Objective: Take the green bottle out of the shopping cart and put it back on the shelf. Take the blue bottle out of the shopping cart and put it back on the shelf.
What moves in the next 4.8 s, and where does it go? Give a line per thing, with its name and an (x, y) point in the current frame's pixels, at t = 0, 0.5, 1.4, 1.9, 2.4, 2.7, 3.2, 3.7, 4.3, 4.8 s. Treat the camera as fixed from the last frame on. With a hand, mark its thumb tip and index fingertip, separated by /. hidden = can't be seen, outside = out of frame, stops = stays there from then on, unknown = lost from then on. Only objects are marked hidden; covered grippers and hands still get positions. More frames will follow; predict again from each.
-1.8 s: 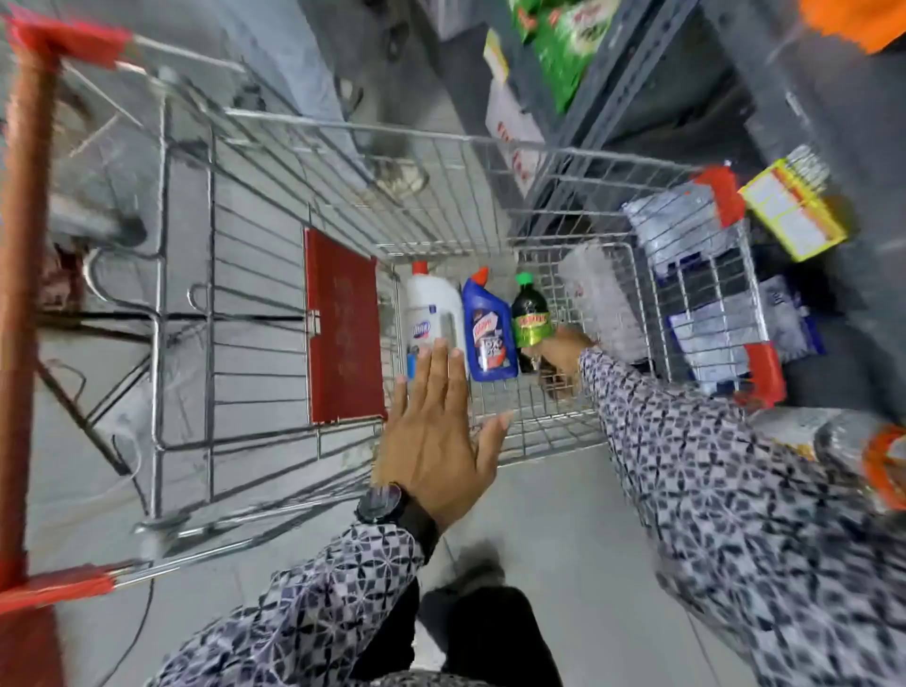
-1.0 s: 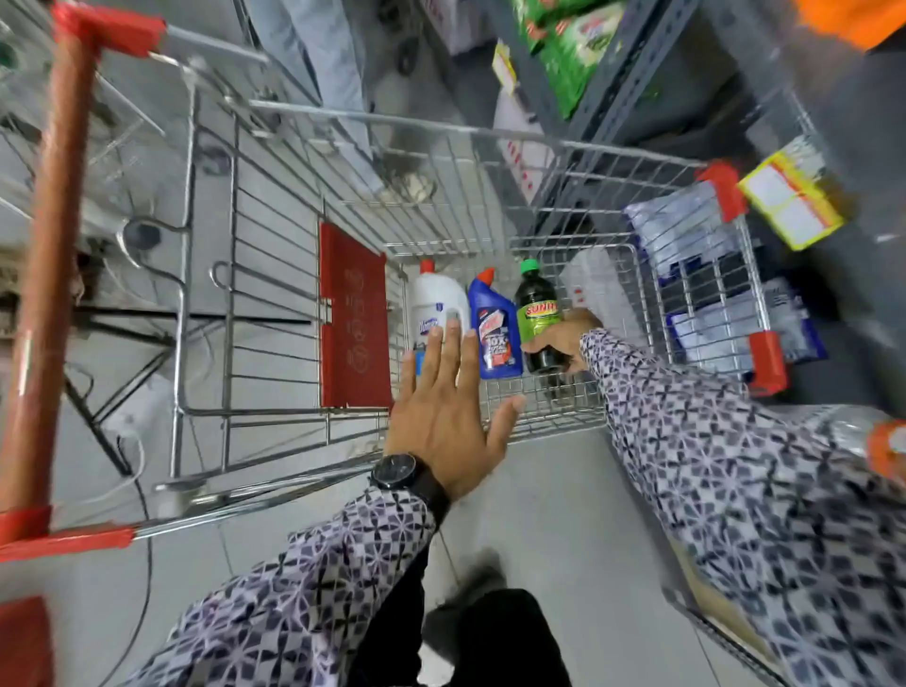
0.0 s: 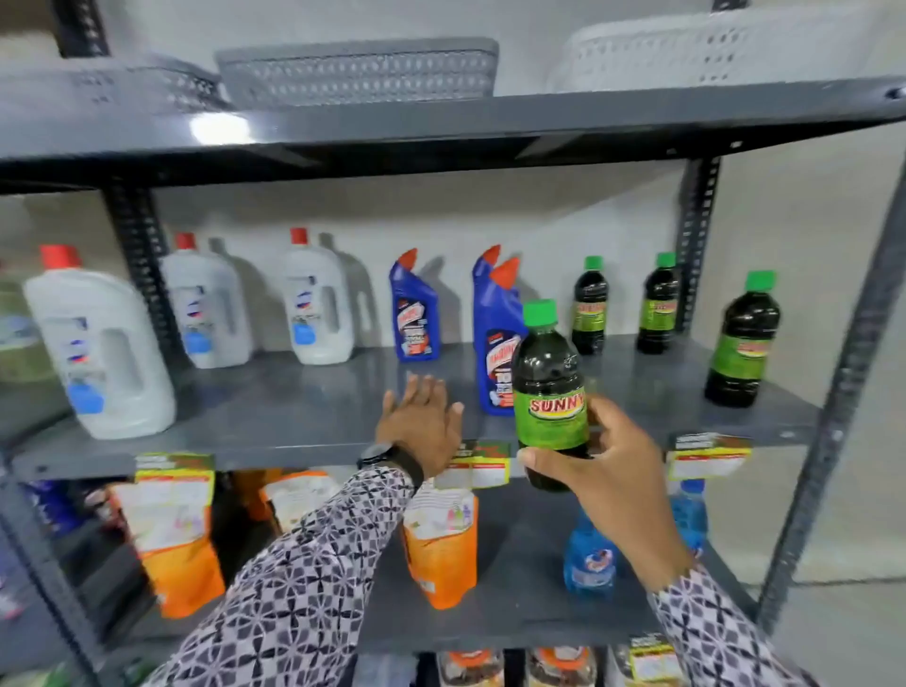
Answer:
dark Sunny bottle with green cap and label: (549, 401) (611, 375) (610, 342) stops
blue Harpic bottle with red cap: outside outside outside outside outside outside outside (460, 428) (459, 364) (401, 345)
left hand: (455, 405)/(438, 382) (461, 407)/(446, 393) (460, 399)/(446, 368) outside outside outside outside (432, 482)/(423, 421) (430, 399)/(426, 350) (383, 376)/(377, 339)
right hand: (523, 462)/(550, 411) (574, 424)/(618, 386) (588, 420)/(625, 369) outside outside outside outside (484, 477)/(480, 442) (470, 397)/(478, 369) (409, 371)/(423, 349)

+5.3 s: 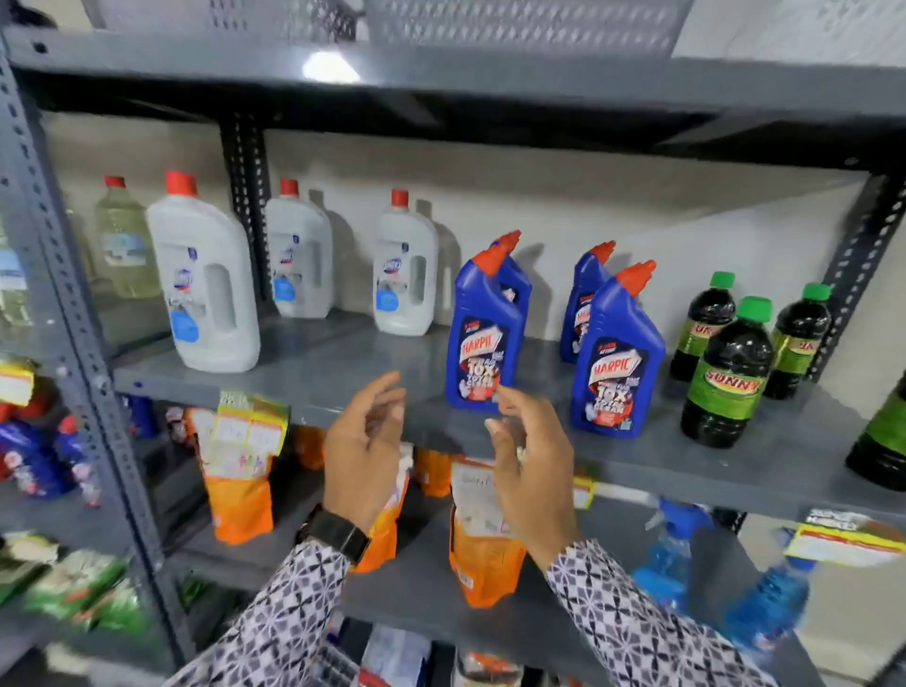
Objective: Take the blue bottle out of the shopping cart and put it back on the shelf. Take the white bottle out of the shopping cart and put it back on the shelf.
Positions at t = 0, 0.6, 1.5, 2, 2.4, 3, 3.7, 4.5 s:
white Domex bottle with red cap: outside outside outside outside (580, 533) (540, 453) (344, 320) (370, 313)
left hand: (397, 413)/(399, 378) outside outside outside (520, 549)/(520, 502) (499, 459)/(503, 405) (322, 375)/(322, 313) (342, 373)/(346, 326)
right hand: (496, 422)/(501, 388) outside outside outside (631, 533)/(608, 512) (585, 462)/(578, 428) (358, 377)/(376, 334) (377, 382)/(395, 349)

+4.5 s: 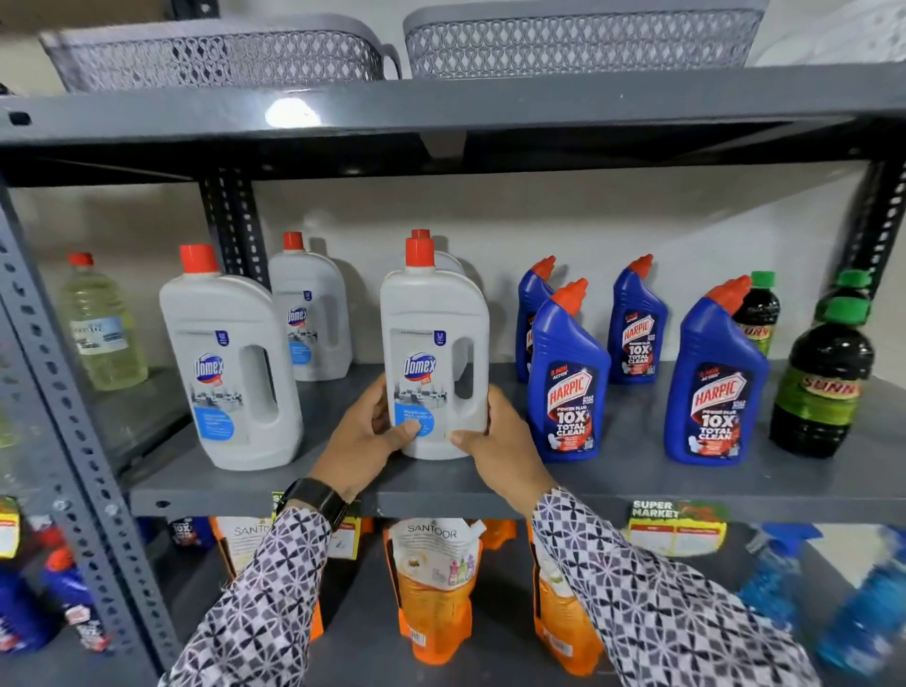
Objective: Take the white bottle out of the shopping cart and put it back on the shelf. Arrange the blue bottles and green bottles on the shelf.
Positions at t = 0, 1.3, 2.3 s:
blue Harpic bottle with red cap: (568, 381) (602, 385) (601, 384)
left hand: (414, 432)/(406, 377) (571, 432)/(559, 395) (829, 400)/(782, 378)
right hand: (455, 436)/(464, 394) (610, 436)/(617, 397) (829, 443)/(832, 386)

